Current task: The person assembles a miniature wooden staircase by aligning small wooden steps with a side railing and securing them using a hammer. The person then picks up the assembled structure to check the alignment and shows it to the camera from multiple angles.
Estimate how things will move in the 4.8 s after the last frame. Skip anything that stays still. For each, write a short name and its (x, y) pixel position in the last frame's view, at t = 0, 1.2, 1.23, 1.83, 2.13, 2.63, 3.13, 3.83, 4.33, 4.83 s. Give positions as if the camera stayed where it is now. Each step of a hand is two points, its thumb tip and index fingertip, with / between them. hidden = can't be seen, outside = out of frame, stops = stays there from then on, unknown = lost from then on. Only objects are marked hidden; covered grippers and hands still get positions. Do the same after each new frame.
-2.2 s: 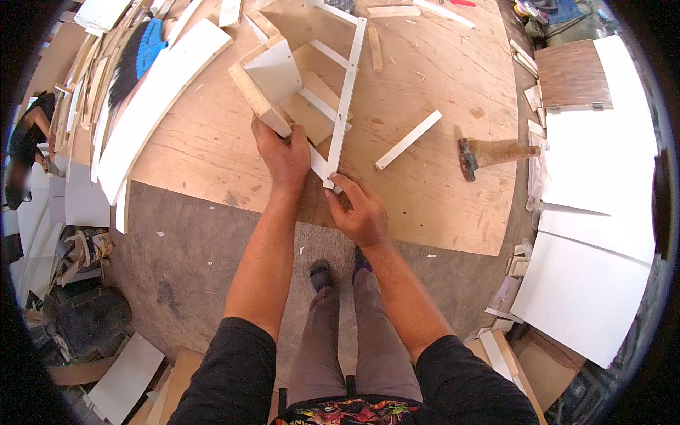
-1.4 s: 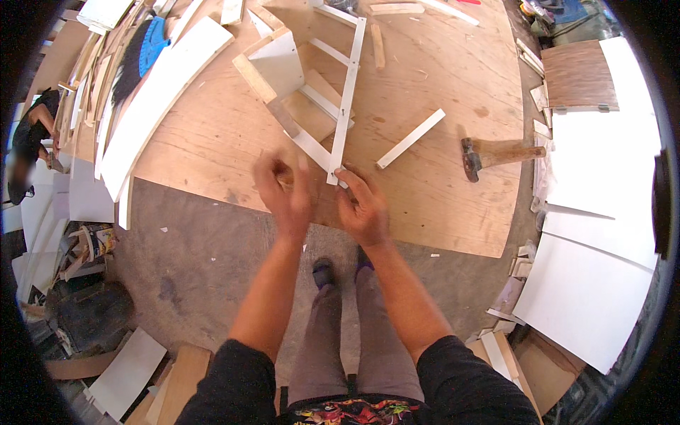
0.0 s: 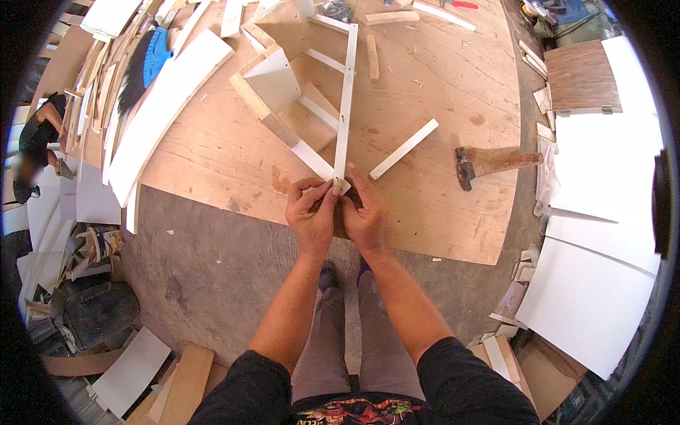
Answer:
miniature wooden staircase with white railing: (301, 87) (304, 81) (305, 80) (298, 72) (294, 37) (301, 44) (299, 51) stops
left hand: (336, 189)/(331, 180) (330, 177)/(316, 171) (330, 176)/(317, 170) (320, 163)/(318, 154) (315, 121)/(314, 118) (320, 128)/(315, 132) (321, 134)/(319, 141) stops
right hand: (346, 197)/(350, 168) (347, 196)/(345, 168) (347, 196)/(345, 167) (336, 184)/(331, 155) (336, 137)/(327, 110) (342, 146)/(345, 128) (342, 149)/(343, 133) (337, 149)/(340, 139) (345, 156)/(341, 135) (376, 130)/(376, 112)

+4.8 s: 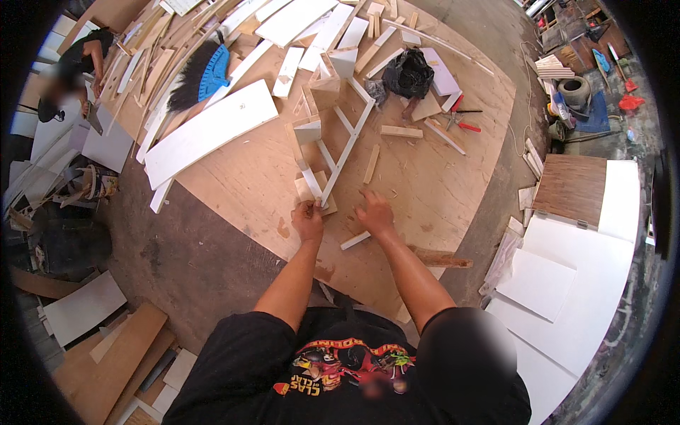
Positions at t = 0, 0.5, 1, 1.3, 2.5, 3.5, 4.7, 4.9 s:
right hand: (357, 208)/(362, 194) (339, 180)/(345, 173) (380, 210)/(387, 202) (366, 233)/(371, 222) (332, 211)/(332, 206) stops

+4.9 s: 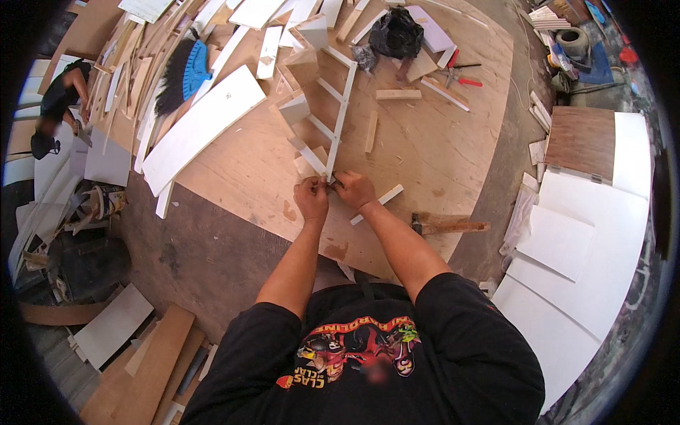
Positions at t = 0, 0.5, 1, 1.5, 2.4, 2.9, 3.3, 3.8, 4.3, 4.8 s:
wooden-handled hammer: (445, 224) (445, 224) (445, 224) (440, 224) (339, 189) (341, 189) (337, 188) (335, 192) (345, 188) (344, 187)
right hand: (333, 185)/(337, 178) (335, 185)/(336, 178) (350, 188)/(350, 175) (441, 234)/(442, 218) (359, 204)/(360, 176) (360, 200)/(363, 174) (359, 200)/(360, 173) (357, 201)/(359, 175) (362, 201)/(366, 176) (362, 201)/(367, 175)

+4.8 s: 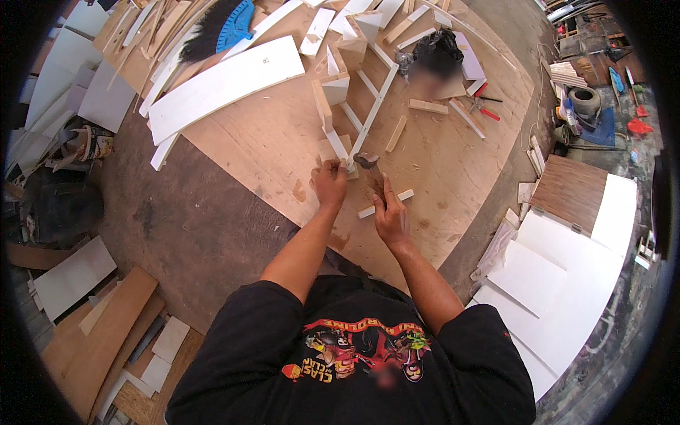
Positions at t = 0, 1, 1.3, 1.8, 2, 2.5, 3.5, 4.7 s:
wooden-handled hammer: (375, 177) (394, 183) (398, 184) (394, 183) (393, 181) (391, 179) (395, 178) (389, 179)
left hand: (344, 163)/(338, 164) (368, 152)/(355, 163) stops
right hand: (376, 196)/(387, 173) (392, 199)/(403, 180) (396, 199)/(408, 181) (392, 201)/(405, 181) (391, 201)/(404, 180) (392, 199)/(404, 177) stops

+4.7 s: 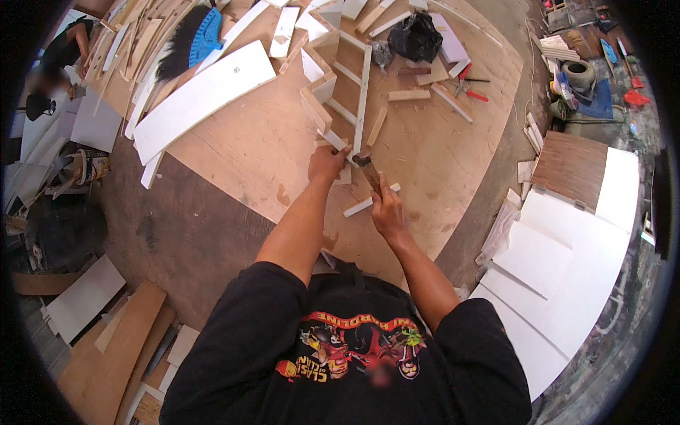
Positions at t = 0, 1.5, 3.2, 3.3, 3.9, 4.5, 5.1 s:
miniature wooden staircase with white railing: (334, 84) (332, 83) (321, 82) (322, 81) (311, 82) (313, 93) (359, 131)
wooden-handled hammer: (371, 175) (369, 173) (413, 201) (413, 200) (419, 204) stops
left hand: (351, 147)/(342, 161) (350, 147)/(342, 162) (341, 138)/(334, 152) (341, 138)/(334, 151) (329, 145)/(324, 151) (300, 155)/(294, 152) (327, 195)/(319, 188)
right hand: (376, 191)/(384, 167) (374, 190)/(382, 167) (407, 216)/(421, 201) (407, 216)/(421, 201) (355, 142)/(362, 139) (345, 102)/(345, 107) (384, 152)/(383, 153)

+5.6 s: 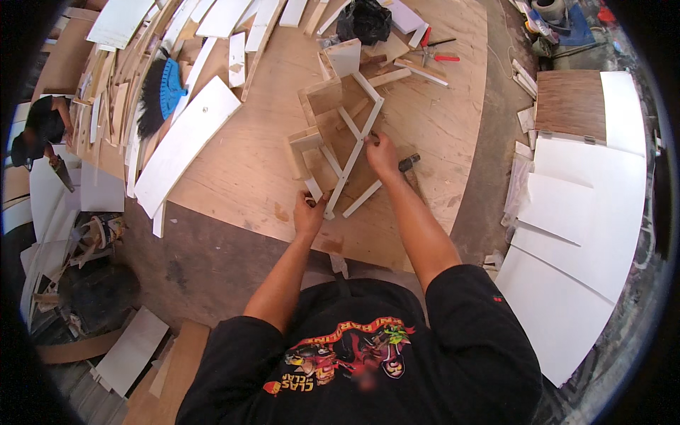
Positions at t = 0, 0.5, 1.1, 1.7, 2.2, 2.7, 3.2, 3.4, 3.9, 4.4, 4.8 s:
miniature wooden staircase with white railing: (334, 127) (325, 127) (311, 139) (317, 139) (317, 139) (311, 136) (307, 144) (306, 144) (295, 158) stops
short white wooden strip: (364, 198) (364, 198) (364, 198) (364, 198) (380, 202) (391, 178) stops
left hand: (326, 195)/(313, 195) (327, 195)/(315, 198) (347, 206)/(334, 210) (356, 214)/(343, 191) (351, 202)/(345, 178) (346, 201)/(339, 178) (312, 216)/(303, 206) (317, 209)/(311, 195) (329, 208)/(325, 205) (365, 195)/(345, 178) (359, 195)/(338, 179)
right hand: (364, 138)/(371, 137) (341, 158)/(344, 161) (345, 165)/(349, 165) (347, 165)/(350, 166) (386, 205)/(387, 195) (358, 200)/(364, 195) (338, 161)/(345, 158) (338, 161)/(344, 159) (333, 157)/(337, 153) (333, 157)/(342, 155) (330, 160)/(340, 159)

